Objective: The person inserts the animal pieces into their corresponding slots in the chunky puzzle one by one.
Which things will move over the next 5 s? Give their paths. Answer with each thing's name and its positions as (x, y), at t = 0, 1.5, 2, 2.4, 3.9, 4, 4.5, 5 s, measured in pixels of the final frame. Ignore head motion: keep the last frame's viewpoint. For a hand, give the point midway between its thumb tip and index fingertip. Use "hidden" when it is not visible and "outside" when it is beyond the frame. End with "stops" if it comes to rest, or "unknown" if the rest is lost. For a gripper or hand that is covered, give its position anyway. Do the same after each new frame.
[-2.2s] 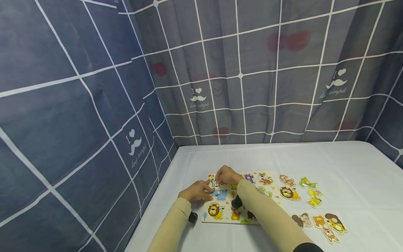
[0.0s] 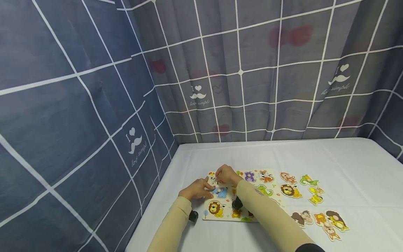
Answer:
right hand: (215, 180) (250, 180) (263, 180) (277, 183) (287, 179) stops

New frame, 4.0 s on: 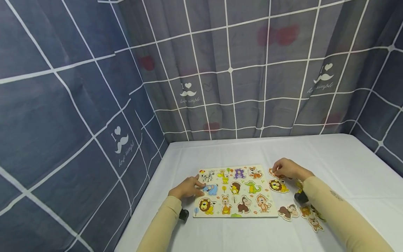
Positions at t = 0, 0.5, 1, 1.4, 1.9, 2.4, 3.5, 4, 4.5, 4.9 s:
orange monkey puzzle piece: (275, 173) (275, 172) (275, 171) (274, 173) (274, 179) (271, 183) (264, 194) (263, 200) stops
right hand: (275, 175) (274, 176) (275, 174) (272, 175) (272, 179) (268, 184) (263, 197) (262, 204) (261, 207) (262, 208)

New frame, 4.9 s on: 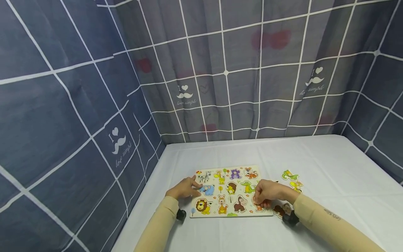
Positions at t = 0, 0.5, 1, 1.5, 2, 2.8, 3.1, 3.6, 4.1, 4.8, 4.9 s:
yellow giraffe puzzle piece: (296, 185) (296, 185) (296, 185) (296, 185) (291, 187) (293, 189) (292, 189) (290, 188) (285, 187) (275, 186) (273, 185)
right hand: (257, 206) (257, 205) (270, 188) (292, 186) (297, 188) (296, 190) (296, 190) (294, 188) (287, 187) (277, 186) (275, 185)

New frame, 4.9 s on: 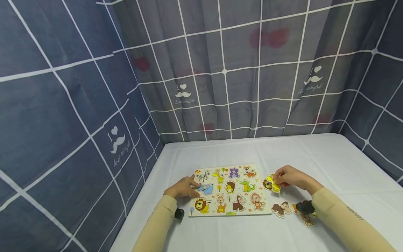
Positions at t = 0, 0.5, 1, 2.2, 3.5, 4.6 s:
yellow giraffe puzzle piece: (274, 183) (267, 182) (262, 181) (245, 180) (226, 177) (220, 176)
right hand: (275, 184) (268, 183) (262, 181) (246, 178) (225, 177) (220, 175)

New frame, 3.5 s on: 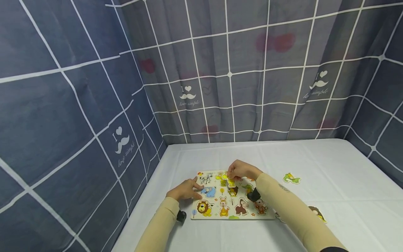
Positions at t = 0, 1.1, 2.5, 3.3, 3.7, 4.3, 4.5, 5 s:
yellow giraffe puzzle piece: (229, 180) (223, 179) stops
right hand: (228, 179) (224, 177) (221, 180) (221, 180) (220, 180) (223, 179) (226, 179) (232, 180)

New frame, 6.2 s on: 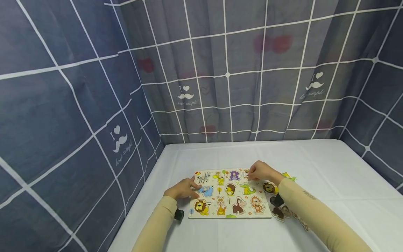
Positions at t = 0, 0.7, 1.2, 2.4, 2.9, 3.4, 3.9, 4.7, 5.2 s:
lion puzzle piece: (271, 188) (271, 188) (271, 188) (272, 188) (272, 187) (272, 188) (273, 188) (269, 190) (263, 191)
right hand: (249, 180) (262, 184) (268, 186) (270, 191) (270, 191) (271, 190) (271, 190) (267, 192) (263, 192)

